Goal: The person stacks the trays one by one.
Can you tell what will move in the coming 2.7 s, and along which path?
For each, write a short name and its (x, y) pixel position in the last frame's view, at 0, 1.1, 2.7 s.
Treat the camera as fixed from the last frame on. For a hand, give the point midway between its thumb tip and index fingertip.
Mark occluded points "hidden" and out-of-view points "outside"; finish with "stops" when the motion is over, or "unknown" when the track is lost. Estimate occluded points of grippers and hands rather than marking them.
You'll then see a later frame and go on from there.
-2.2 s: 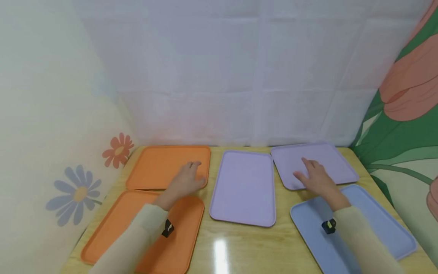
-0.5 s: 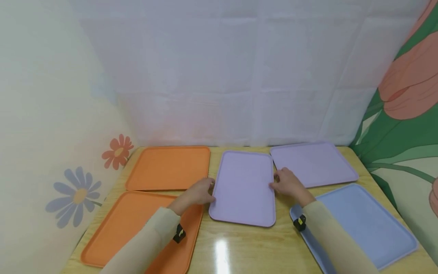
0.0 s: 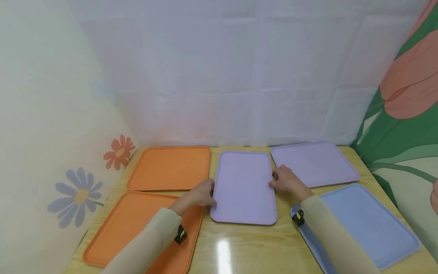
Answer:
lavender plastic tray: (244, 186) (243, 184) (227, 186)
right hand: (256, 179) (277, 174) (351, 196)

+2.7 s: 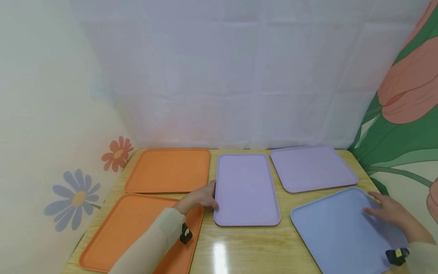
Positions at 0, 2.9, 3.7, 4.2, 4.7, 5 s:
light blue plastic tray: (352, 231) hidden (262, 184) (244, 170) (247, 168) (249, 168)
left hand: (205, 194) (213, 170) (201, 175) (191, 176) (195, 177) (198, 179)

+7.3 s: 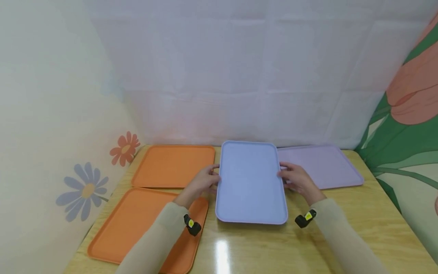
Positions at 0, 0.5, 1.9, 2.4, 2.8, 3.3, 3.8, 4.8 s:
left hand: (207, 171) (207, 170) (207, 176) (200, 174) (176, 174) (143, 183) (124, 190) (114, 196)
right hand: (263, 167) (261, 169) (262, 172) (262, 174) (263, 179) (264, 185) (265, 190) (265, 192)

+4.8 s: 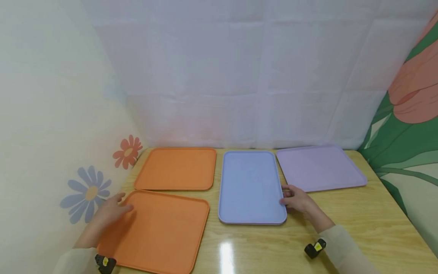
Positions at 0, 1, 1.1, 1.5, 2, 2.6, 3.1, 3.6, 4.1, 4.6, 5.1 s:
orange plastic tray: (154, 231) (158, 227) (158, 226) (159, 225) (183, 194) (221, 172) (238, 169) (241, 170) (246, 178) (249, 189) (251, 186)
right hand: (266, 194) (266, 193) (266, 193) (266, 193) (266, 192) (265, 181) (256, 173) (260, 174) (266, 173) (266, 174) (266, 170)

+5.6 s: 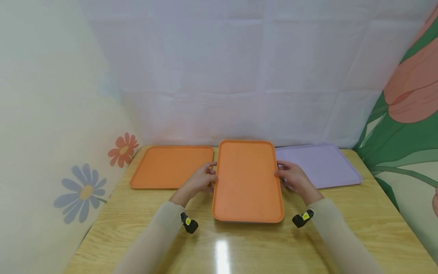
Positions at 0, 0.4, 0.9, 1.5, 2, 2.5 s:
left hand: (204, 170) (206, 170) (207, 171) (207, 172) (207, 177) (206, 180)
right hand: (260, 166) (259, 167) (260, 168) (261, 169) (267, 167) (290, 163)

